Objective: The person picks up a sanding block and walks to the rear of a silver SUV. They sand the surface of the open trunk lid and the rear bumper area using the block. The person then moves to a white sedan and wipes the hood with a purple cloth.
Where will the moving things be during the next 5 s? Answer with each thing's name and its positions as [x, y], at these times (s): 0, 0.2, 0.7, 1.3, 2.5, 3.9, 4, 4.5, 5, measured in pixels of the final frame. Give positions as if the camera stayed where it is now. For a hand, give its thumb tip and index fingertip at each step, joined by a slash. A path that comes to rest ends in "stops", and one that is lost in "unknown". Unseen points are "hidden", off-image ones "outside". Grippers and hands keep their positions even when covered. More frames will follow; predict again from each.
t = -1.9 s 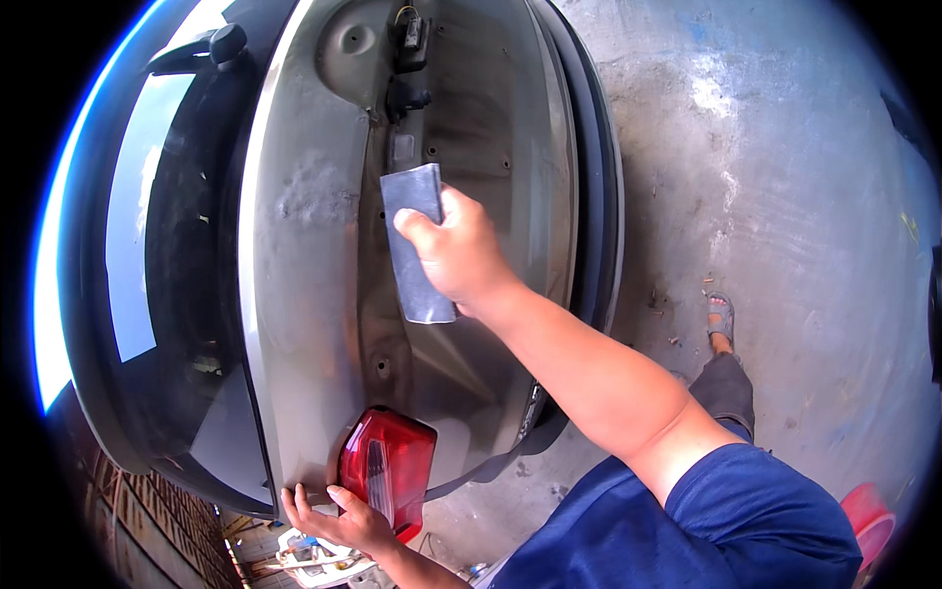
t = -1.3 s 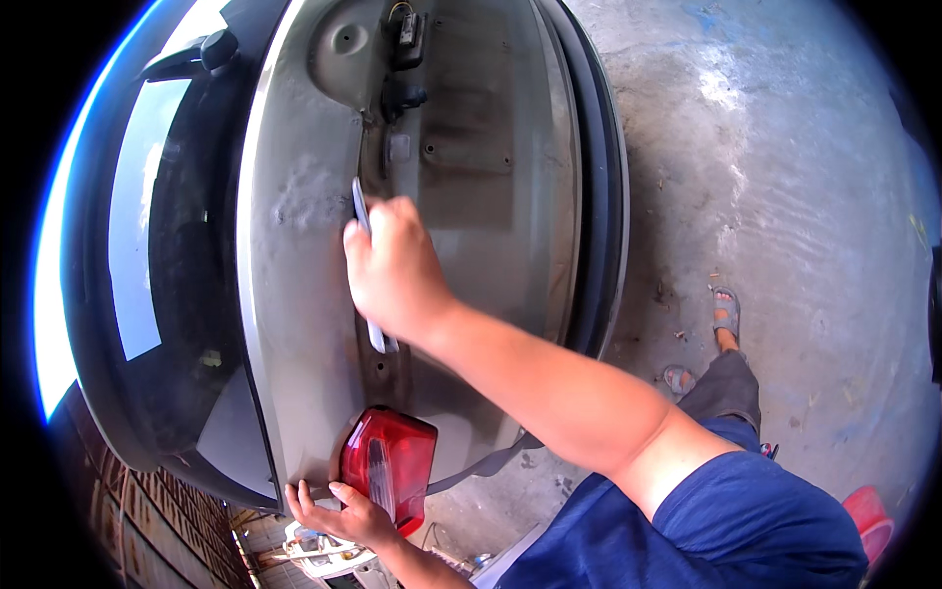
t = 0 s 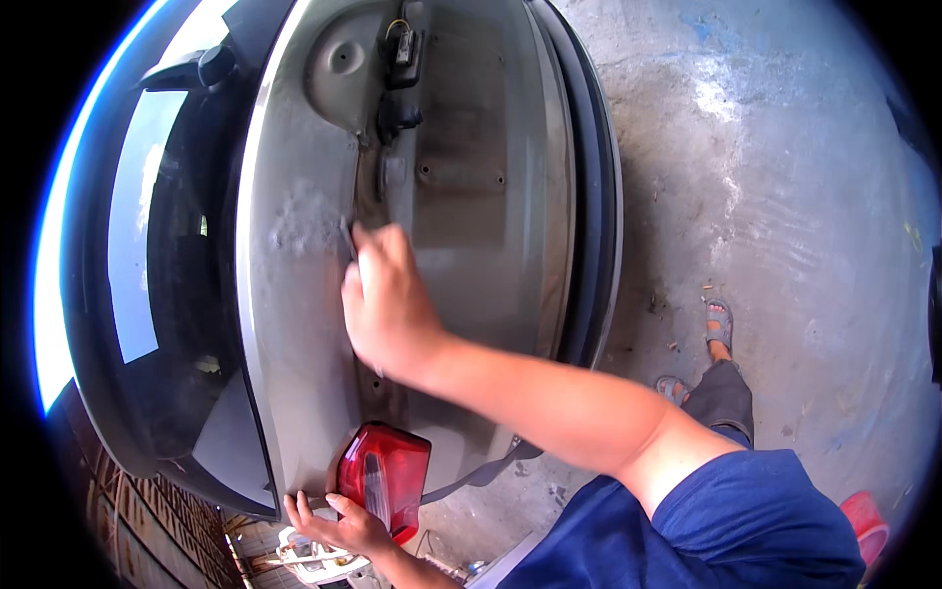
gray sandpaper sanding block: [355, 258] [351, 254] [351, 214] [352, 201] [369, 209] [372, 148] [355, 136] [369, 143] [371, 146]
right hand: [351, 256]/[358, 219] [352, 271]/[357, 228] [345, 219]/[356, 197] [350, 211]/[362, 169] [360, 185]/[374, 162] [363, 149]/[353, 140] [354, 140]/[341, 130] [363, 150]/[350, 138] [366, 155]/[353, 144]

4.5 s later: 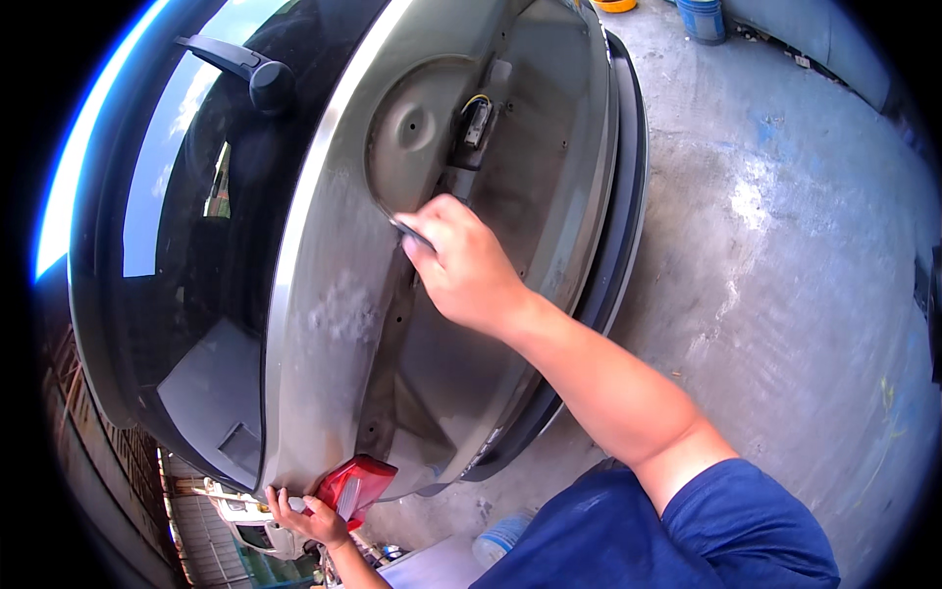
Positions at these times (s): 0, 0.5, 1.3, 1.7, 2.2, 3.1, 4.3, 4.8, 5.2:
gray sandpaper sanding block: [417, 237] [418, 242] [421, 248] [396, 224] [426, 258] [421, 290] [441, 301] [482, 125] [340, 263]
right hand: [410, 245]/[400, 224] [412, 252]/[401, 232] [412, 251]/[401, 231] [397, 234]/[389, 209] [413, 259]/[410, 236] [410, 282]/[407, 260] [426, 267]/[428, 251] [466, 153]/[481, 110] [363, 260]/[345, 211]

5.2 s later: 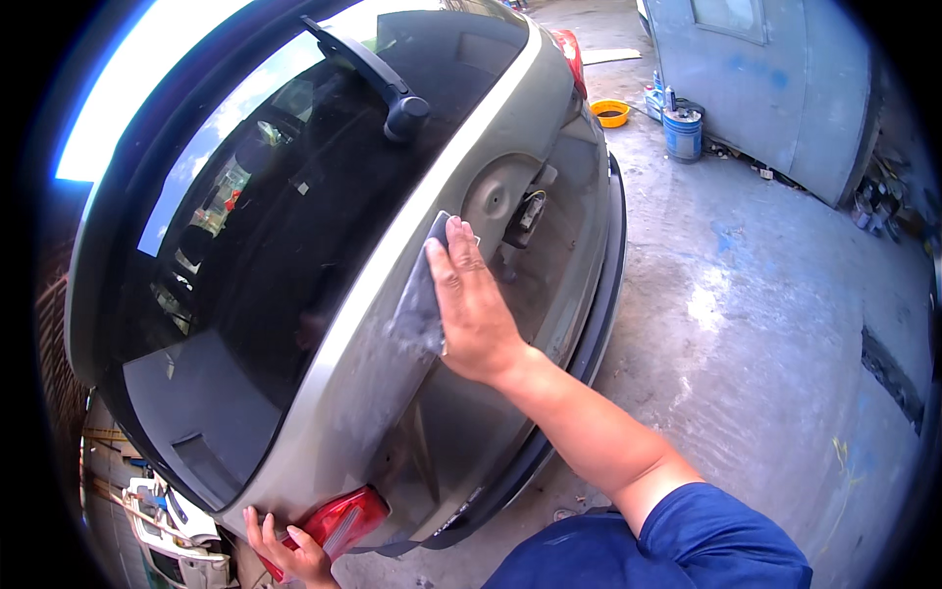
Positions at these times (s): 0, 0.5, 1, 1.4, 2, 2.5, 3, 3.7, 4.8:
gray sandpaper sanding block: [422, 289] [410, 305] [437, 213] [428, 258] [430, 210] [410, 314] [441, 196] [483, 148] [470, 165]
right hand: [441, 292]/[443, 246] [428, 311]/[419, 243] [442, 239]/[453, 169] [437, 277]/[438, 202] [440, 239]/[445, 168] [426, 326]/[412, 262] [441, 222]/[450, 151] [457, 166]/[495, 116] [458, 185]/[489, 132]

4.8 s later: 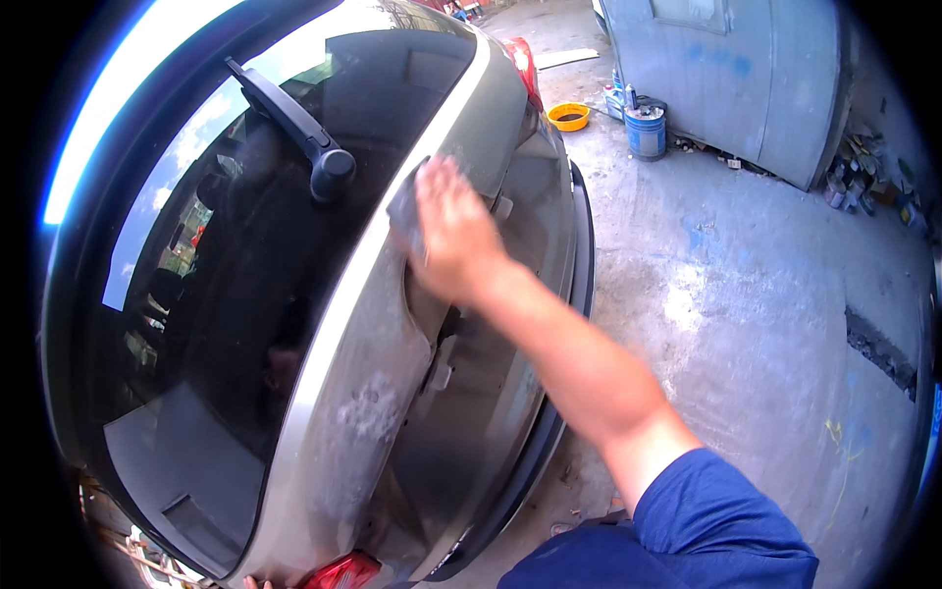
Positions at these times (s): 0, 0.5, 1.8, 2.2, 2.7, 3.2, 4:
gray sandpaper sanding block: [412, 211] [432, 174] [440, 179] [419, 209] [424, 209] [434, 201] [439, 162]
right hand: [402, 233]/[431, 169] [406, 210]/[436, 151] [416, 197]/[461, 146] [403, 229]/[445, 171] [407, 235]/[450, 174] [417, 223]/[454, 166] [421, 177]/[455, 127]

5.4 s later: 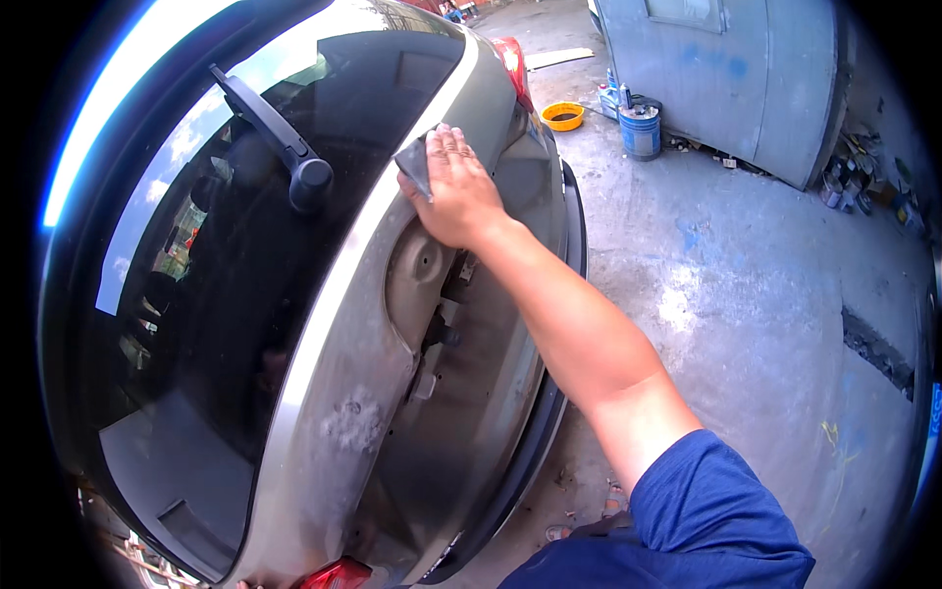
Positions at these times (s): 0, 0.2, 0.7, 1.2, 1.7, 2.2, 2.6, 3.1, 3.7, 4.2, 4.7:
gray sandpaper sanding block: [419, 163] [379, 266] [408, 193] [365, 280] [334, 455] [358, 377] [343, 346] [346, 490] [317, 502] [324, 515] [315, 529]
right hand: [400, 195]/[437, 135] [397, 284]/[391, 212] [407, 220]/[423, 153] [372, 308]/[376, 232] [353, 461]/[325, 408] [354, 393]/[362, 326] [342, 369]/[365, 299] [355, 491]/[339, 446] [318, 508]/[300, 454] [333, 513]/[301, 467] [327, 526]/[302, 484]

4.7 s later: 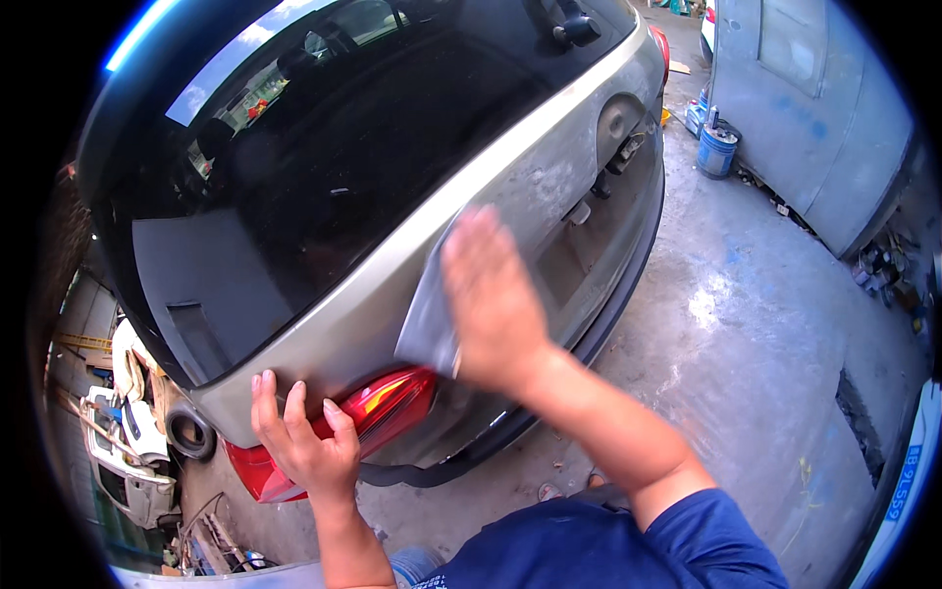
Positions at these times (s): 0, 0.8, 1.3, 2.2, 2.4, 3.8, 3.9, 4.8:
gray sandpaper sanding block: [433, 306] [443, 360] [426, 291] [449, 349] [450, 335] [639, 374] stops
left hand: [321, 406]/[299, 384] [317, 401]/[298, 379] [312, 407]/[291, 383] [317, 404]/[296, 380] [319, 402]/[298, 377] [524, 272]/[551, 209] [500, 303]/[529, 238] [474, 300]/[510, 234]
right hand: [448, 309]/[457, 240] [450, 367]/[447, 309] [437, 307]/[442, 233] [442, 352]/[459, 275] [439, 353]/[470, 274] [638, 378]/[624, 365] [646, 377]/[628, 373] [632, 375]/[616, 373]

